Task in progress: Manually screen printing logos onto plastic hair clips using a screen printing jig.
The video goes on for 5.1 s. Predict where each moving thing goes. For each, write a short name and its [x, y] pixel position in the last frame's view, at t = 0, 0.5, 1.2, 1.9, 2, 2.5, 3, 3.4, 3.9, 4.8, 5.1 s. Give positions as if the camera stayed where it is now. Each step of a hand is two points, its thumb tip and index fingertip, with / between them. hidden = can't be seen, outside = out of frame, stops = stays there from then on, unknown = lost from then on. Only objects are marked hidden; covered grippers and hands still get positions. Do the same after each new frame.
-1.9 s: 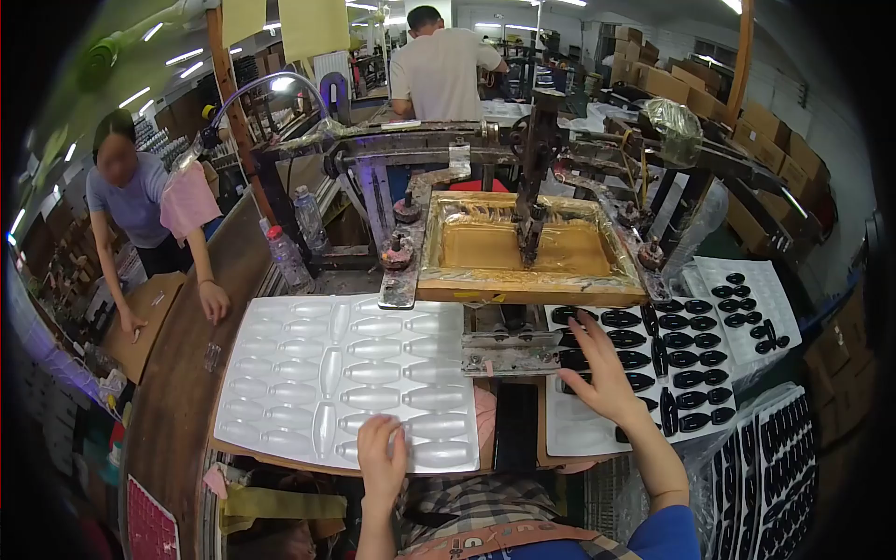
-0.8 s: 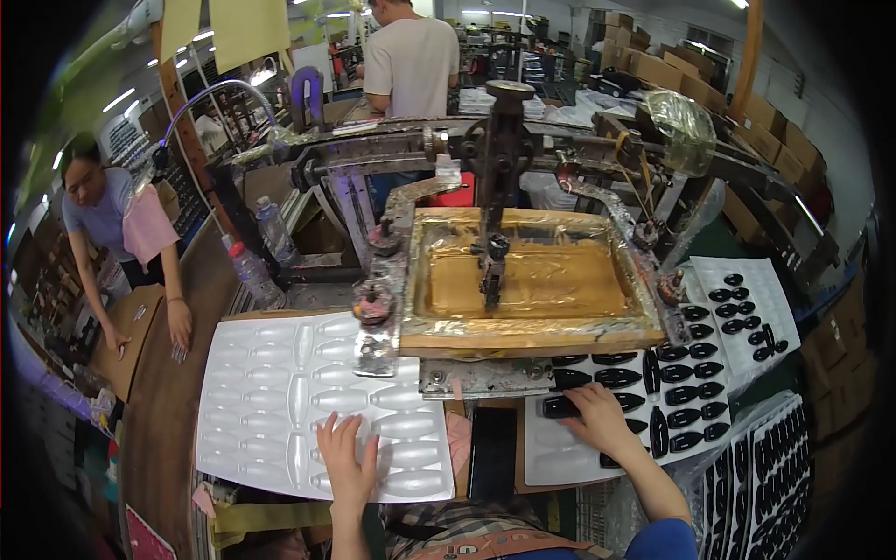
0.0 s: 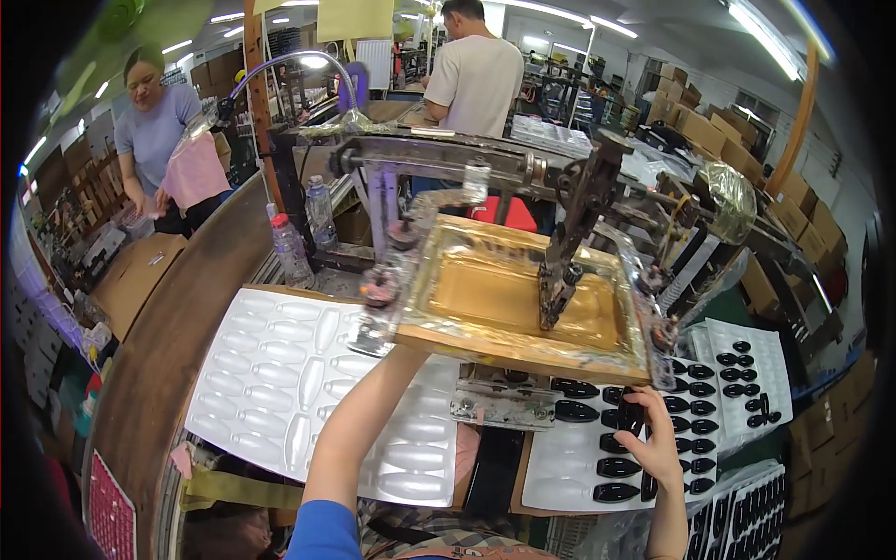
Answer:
black oval plastic hair clip: hidden [398, 283] [411, 324] hidden hidden hidden hidden [413, 329] stops
black oval plastic hair clip: [633, 414] hidden hidden hidden hidden hidden [413, 279] [424, 342] hidden hidden [420, 352]
black oval plastic hair clip: [575, 412] hidden hidden hidden [578, 412] [611, 413] hidden hidden hidden [406, 324] [393, 324]
left hand: [459, 308]/[463, 294] [390, 281]/[391, 281] [402, 320]/[399, 323] [404, 333]/[402, 323] [400, 329]/[395, 318] [445, 283]/[445, 275] [403, 278]/[408, 278] [399, 329]/[397, 336] [393, 345]/[391, 343] [475, 281]/[479, 268] [370, 304]/[375, 301]
right hand: [615, 440]/[633, 397] [506, 390]/[515, 356] [537, 399]/[547, 367] [572, 427]/[582, 400] [572, 432]/[582, 405] [599, 435]/[616, 394] [517, 387]/[527, 353] [569, 382]/[573, 363] [571, 408]/[582, 381] [568, 391]/[579, 362] [507, 387]/[521, 356]

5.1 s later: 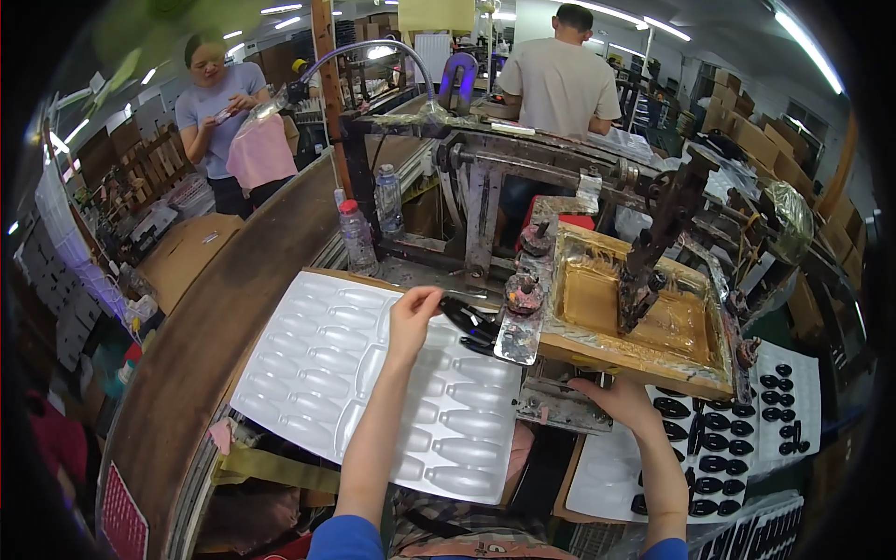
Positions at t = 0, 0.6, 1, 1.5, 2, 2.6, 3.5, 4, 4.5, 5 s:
black oval plastic hair clip: [466, 316] [484, 362] [486, 367] stops
black oval plastic hair clip: hidden hidden hidden hidden hidden hidden [507, 275] [442, 391] [482, 391] [483, 394]
left hand: [442, 295]/[446, 292] [458, 348]/[457, 349] [458, 356]/[458, 351] [463, 347]/[451, 360] [455, 351]/[445, 363] [448, 345]/[443, 355] [508, 279]/[511, 271] [408, 372]/[411, 373] [455, 363]/[446, 380] [454, 368]/[442, 385]
right hand: [573, 387]/[587, 358] [660, 394]/[663, 385] [649, 390]/[652, 382] [658, 393]/[656, 386] [624, 380]/[631, 363] [637, 384]/[651, 364] [596, 376]/[609, 351] [569, 390]/[594, 350] unknown

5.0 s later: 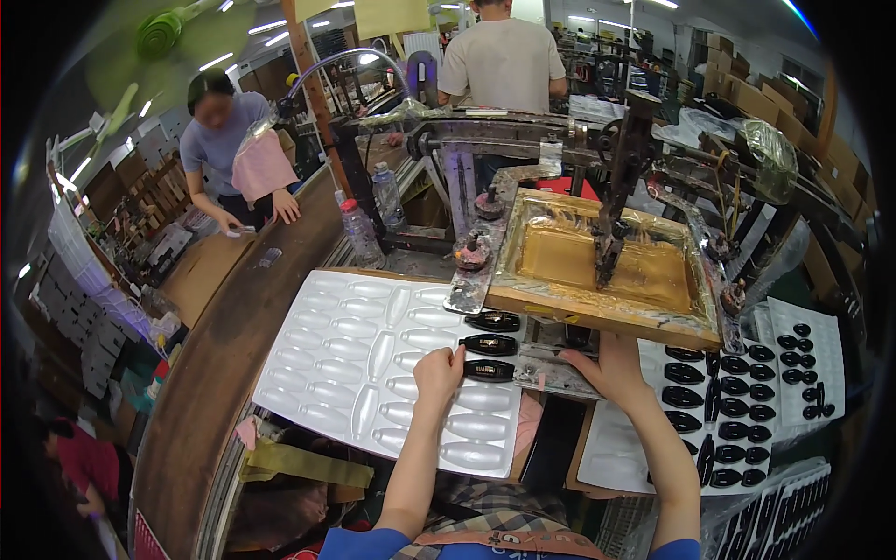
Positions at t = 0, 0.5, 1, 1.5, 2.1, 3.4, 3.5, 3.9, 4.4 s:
left hand: [461, 347]/[452, 365] [438, 339]/[439, 348] [445, 342]/[439, 340] [445, 344]/[440, 341] [445, 344]/[441, 341] [435, 346]/[432, 341] [433, 347]/[430, 342] [458, 315]/[455, 305] [526, 283]/[528, 266]
right hand: [565, 356]/[587, 319] [573, 354]/[596, 311] [583, 353]/[610, 307] [583, 352]/[608, 311] [578, 352]/[603, 310] [655, 333]/[659, 315] [652, 328]/[657, 309] [656, 334]/[660, 314] [651, 373]/[670, 331]

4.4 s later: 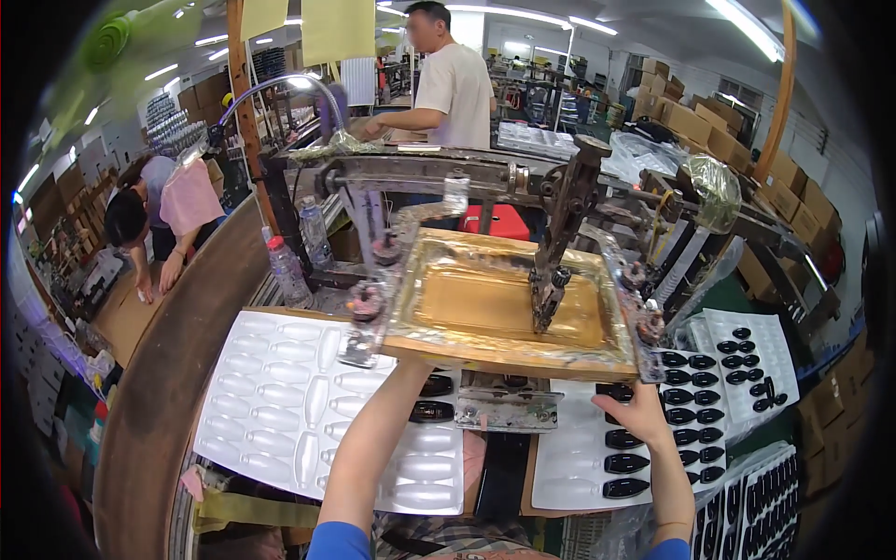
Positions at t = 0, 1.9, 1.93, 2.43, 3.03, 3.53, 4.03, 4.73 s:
black oval plastic hair clip: [613, 395] hidden hidden [517, 377] stops
left hand: [459, 324]/[460, 306] [394, 420]/[385, 436] [394, 420]/[385, 435] [379, 423]/[377, 415] stops
right hand: [594, 402]/[609, 360] [509, 386]/[515, 366] [509, 386]/[515, 365] [510, 384]/[518, 361] [508, 388]/[517, 358] [509, 386]/[519, 355] [510, 385]/[520, 355] [546, 368]/[541, 364]

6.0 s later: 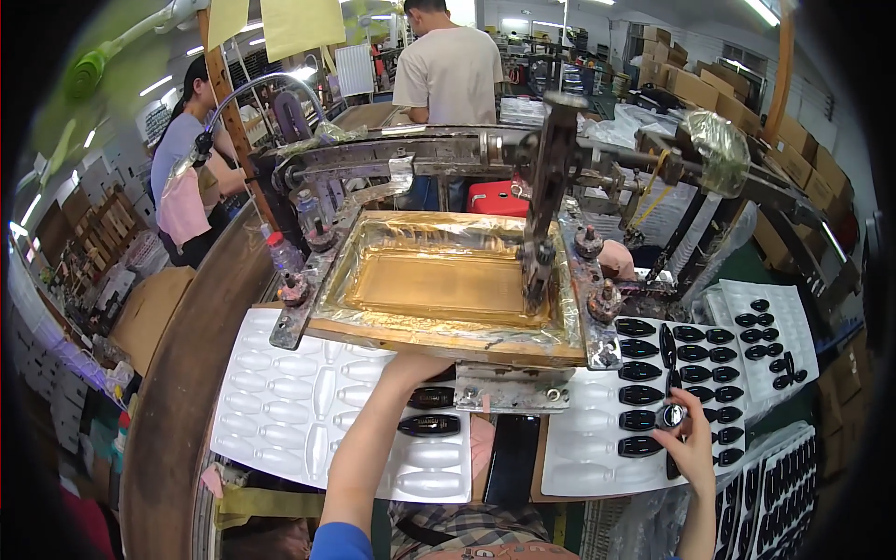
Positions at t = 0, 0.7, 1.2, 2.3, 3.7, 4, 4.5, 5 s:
black oval plastic hair clip: hidden [394, 313] [457, 442] [461, 523] [460, 514] [400, 479] [424, 465] [430, 454]
black oval plastic hair clip: [672, 416] hidden hidden [512, 363] stops
left hand: [462, 327]/[460, 312] [385, 306]/[394, 302] [413, 408]/[417, 403] [395, 505]/[397, 523] [394, 494]/[399, 511] [341, 462]/[351, 488] [382, 451]/[382, 469] [395, 441]/[391, 453]
right hand: [656, 438]/[675, 401] [509, 378]/[515, 350] [512, 496]/[530, 437] [508, 529]/[512, 496] [506, 524]/[510, 488] [571, 478]/[565, 453] [588, 470]/[583, 478] [597, 448]/[593, 453]

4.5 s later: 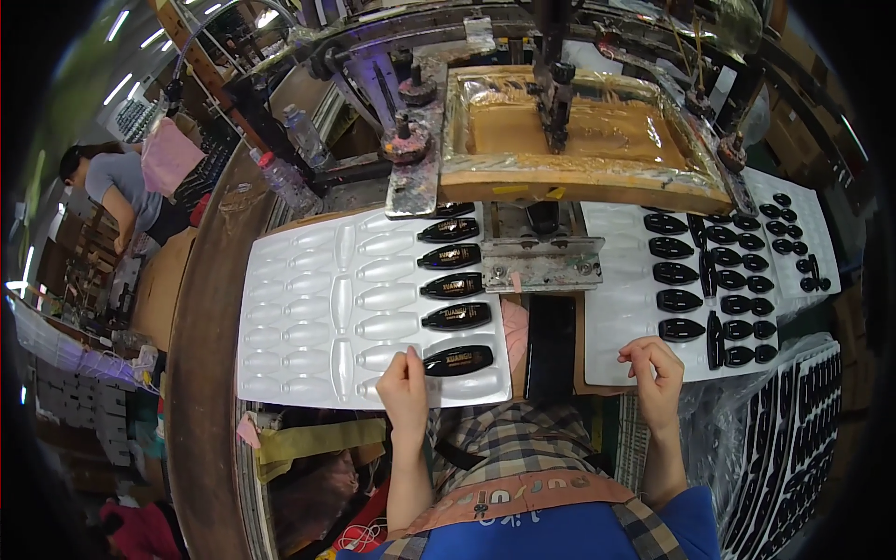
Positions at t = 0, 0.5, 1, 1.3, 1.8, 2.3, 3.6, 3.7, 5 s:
black oval plastic hair clip: [543, 217] [543, 217] hidden hidden hidden [368, 210] [383, 196] stops
black oval plastic hair clip: [680, 330] [680, 330] [674, 327] [692, 325] hidden hidden hidden [428, 165] [370, 233]
black oval plastic hair clip: [678, 301] [678, 301] [678, 301] [678, 301] [678, 301] hidden hidden hidden [677, 281]
left hand: [409, 353]/[412, 375] [422, 342]/[419, 356] [401, 341]/[401, 359] [411, 241]/[413, 227] [450, 154]/[454, 146] [345, 206]/[350, 211] [414, 161]/[420, 162] [425, 160]/[433, 157] outside/[484, 30]
right hand: [635, 350]/[630, 361] [642, 325]/[638, 331] [670, 328]/[676, 313] [688, 338]/[701, 315] [613, 248]/[619, 206] [585, 246]/[589, 224] [562, 231]/[564, 196] [571, 237]/[574, 206] [670, 314]/[684, 271]

